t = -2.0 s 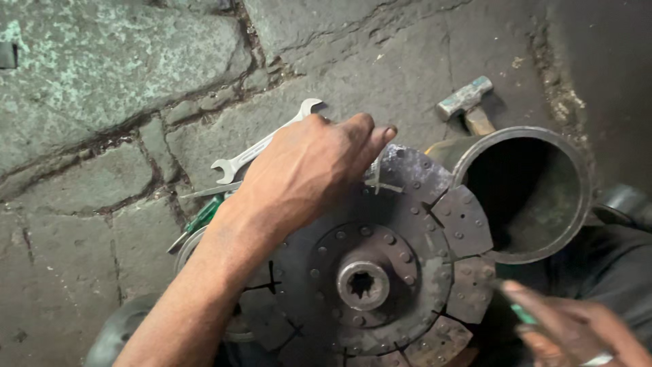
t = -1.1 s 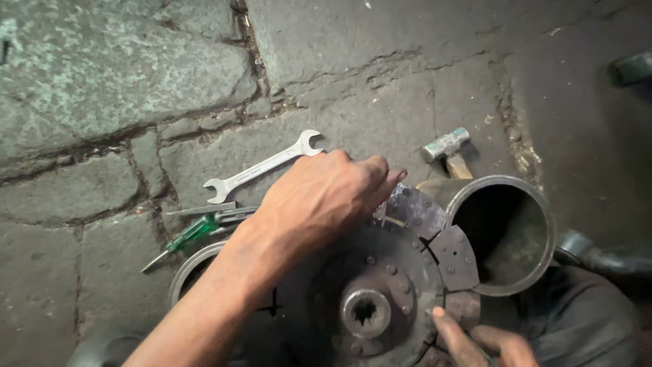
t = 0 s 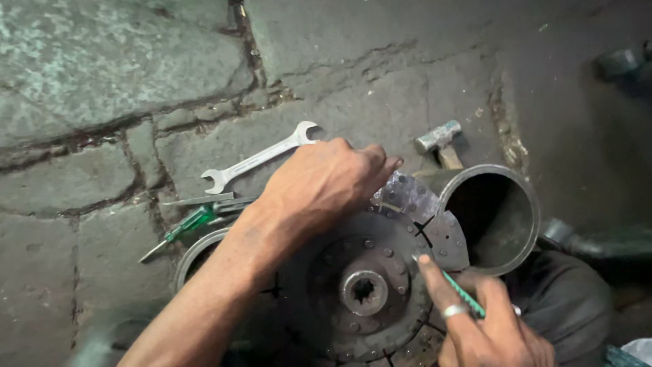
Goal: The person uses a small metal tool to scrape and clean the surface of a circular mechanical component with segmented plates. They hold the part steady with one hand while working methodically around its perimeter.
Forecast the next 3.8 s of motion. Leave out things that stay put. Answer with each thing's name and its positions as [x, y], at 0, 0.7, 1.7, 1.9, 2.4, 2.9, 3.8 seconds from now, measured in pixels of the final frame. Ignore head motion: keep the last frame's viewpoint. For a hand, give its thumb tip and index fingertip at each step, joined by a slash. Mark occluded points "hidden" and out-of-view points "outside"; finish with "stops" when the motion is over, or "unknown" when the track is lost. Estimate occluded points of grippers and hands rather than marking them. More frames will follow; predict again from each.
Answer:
round segmented metal clutch disc: [363, 285] [361, 283] [364, 285] [367, 297] stops
green utility knife: [469, 300] [472, 257] [502, 263] [500, 280] [490, 303] [484, 294] [481, 293]
left hand: [396, 167]/[363, 174] [396, 168]/[369, 177] [396, 171]/[370, 176] [405, 193]/[389, 192] [445, 213]/[402, 210] [452, 210]/[405, 208] [451, 212]/[410, 208]
right hand: [465, 330]/[427, 272] [470, 290]/[423, 237] [496, 281]/[445, 232] [494, 290]/[445, 249] [479, 322]/[436, 268] [478, 317]/[437, 264] [478, 316]/[432, 259]

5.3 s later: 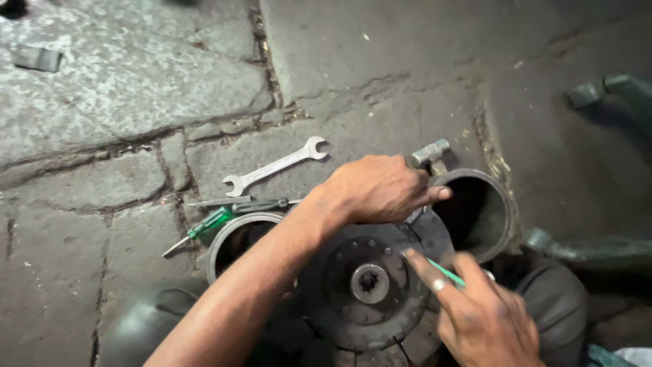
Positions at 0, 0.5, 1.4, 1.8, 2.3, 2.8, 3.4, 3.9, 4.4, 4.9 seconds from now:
round segmented metal clutch disc: [368, 281] [369, 284] [368, 286] [368, 281] [378, 293] [380, 280] [392, 274] [399, 274] [390, 273] [389, 276]
green utility knife: [451, 276] [453, 256] [460, 252] [461, 253] [470, 258] [493, 279] hidden hidden hidden [506, 278]
left hand: [444, 192]/[409, 198] [440, 166]/[413, 188] [443, 174]/[412, 192] [388, 165]/[365, 153] [315, 209]/[290, 185] [449, 182]/[441, 179] [495, 188]/[457, 185] [368, 168]/[345, 165] [366, 182]/[343, 182] [364, 183]/[341, 184]
right hand: [448, 298]/[400, 241] [456, 285]/[417, 240] [459, 282]/[418, 238] [464, 275]/[418, 234] [462, 269]/[424, 235] [477, 293]/[436, 252] [481, 299]/[452, 264] [479, 277]/[460, 246] [474, 277]/[445, 242] [489, 281]/[444, 236]

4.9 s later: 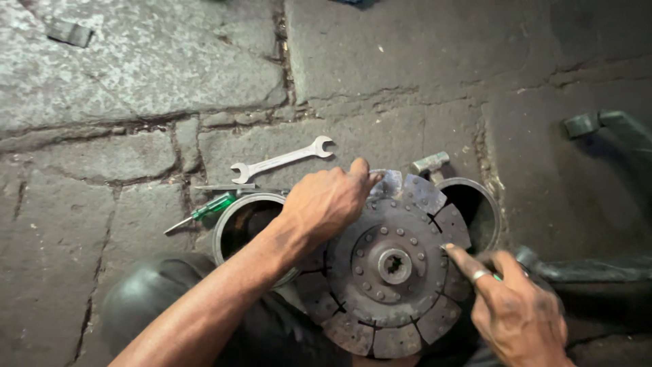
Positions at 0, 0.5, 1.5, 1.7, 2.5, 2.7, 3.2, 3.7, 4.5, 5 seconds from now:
green utility knife: [496, 277] [491, 269] [477, 242] [482, 245] [487, 239] [494, 248] [489, 255] [499, 277] [486, 283] [476, 284]
right hand: [480, 280]/[443, 234] [476, 276]/[447, 236] [470, 262]/[434, 227] [465, 257]/[434, 222] [475, 262]/[438, 218] [477, 254]/[436, 212] [484, 269]/[454, 236] [477, 279]/[444, 233] [471, 286]/[441, 240] [465, 290]/[435, 241]

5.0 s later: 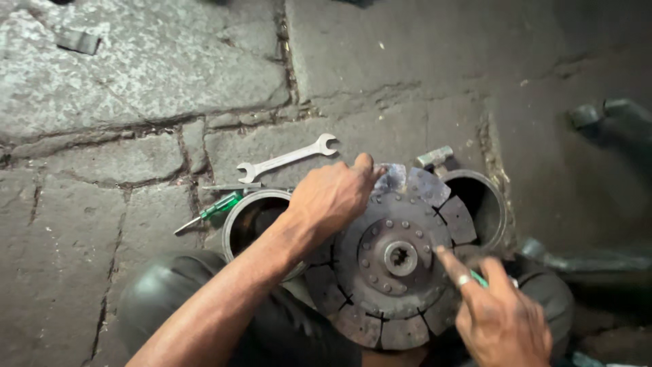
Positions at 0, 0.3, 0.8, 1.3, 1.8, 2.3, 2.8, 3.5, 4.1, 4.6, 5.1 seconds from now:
round segmented metal clutch disc: [395, 257] [396, 257] [397, 257] [393, 255] [394, 259] [394, 257] [394, 262] [397, 258] [396, 255] [390, 254] [364, 263]
green utility knife: [480, 279] [478, 280] [480, 274] [480, 278] [481, 308] [486, 300] [484, 282] [481, 257] [488, 293] [492, 318] [405, 347]
left hand: [380, 169]/[358, 170] [380, 170]/[357, 172] [383, 169]/[361, 171] [380, 174]/[354, 176] [378, 174]/[357, 176] [377, 172]/[357, 172] [381, 170]/[373, 169] [382, 172]/[367, 175] [382, 169]/[364, 171] [378, 169]/[356, 171] [420, 187]/[398, 180]
right hand: [469, 286]/[438, 238] [465, 285]/[439, 236] [470, 293]/[439, 241] [465, 301]/[439, 252] [471, 330]/[443, 275] [465, 298]/[441, 252] [464, 280]/[436, 237] [465, 272]/[435, 229] [463, 278]/[440, 230] [506, 294]/[504, 270] [419, 324]/[408, 300]

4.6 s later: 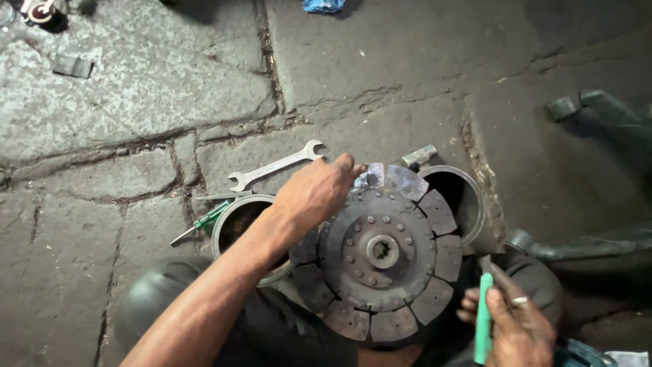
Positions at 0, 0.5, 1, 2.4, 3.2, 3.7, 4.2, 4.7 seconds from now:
round segmented metal clutch disc: [378, 251] [354, 262] [361, 253] [366, 247] stops
green utility knife: [483, 311] [402, 346] [403, 331] [452, 254] [465, 254] [468, 253] [468, 248] [458, 238]
left hand: [362, 169]/[342, 173] [402, 185]/[382, 180] [405, 154]/[376, 140] [378, 162]/[359, 166] stops
right hand: [495, 285]/[492, 263] [415, 322]/[403, 300] [416, 335]/[404, 307] [437, 270]/[410, 239] [449, 265]/[423, 237] [452, 260]/[424, 231] [453, 254]/[427, 230] [451, 245]/[420, 220]

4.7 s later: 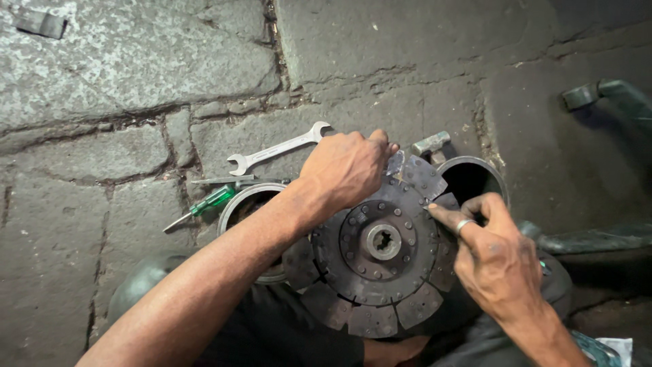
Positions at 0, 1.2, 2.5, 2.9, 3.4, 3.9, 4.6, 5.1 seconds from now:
round segmented metal clutch disc: [380, 241] [381, 243] [390, 245] [389, 241] stops
green utility knife: [477, 231] [464, 208] [448, 194] [448, 173] [446, 168] [461, 165] [438, 177] [432, 176]
left hand: [395, 151]/[373, 154] [396, 152]/[375, 153] [401, 144]/[388, 156] [404, 127]/[389, 162] [411, 121]/[394, 162] [412, 123]/[384, 162] [410, 118]/[405, 164] [410, 120]/[392, 166]
right hand: [468, 238]/[436, 211] [461, 225]/[422, 196] [439, 214]/[395, 183] [442, 205]/[400, 185] [435, 192]/[401, 180] [449, 186]/[403, 179] [425, 206]/[387, 187] [414, 207]/[377, 189]

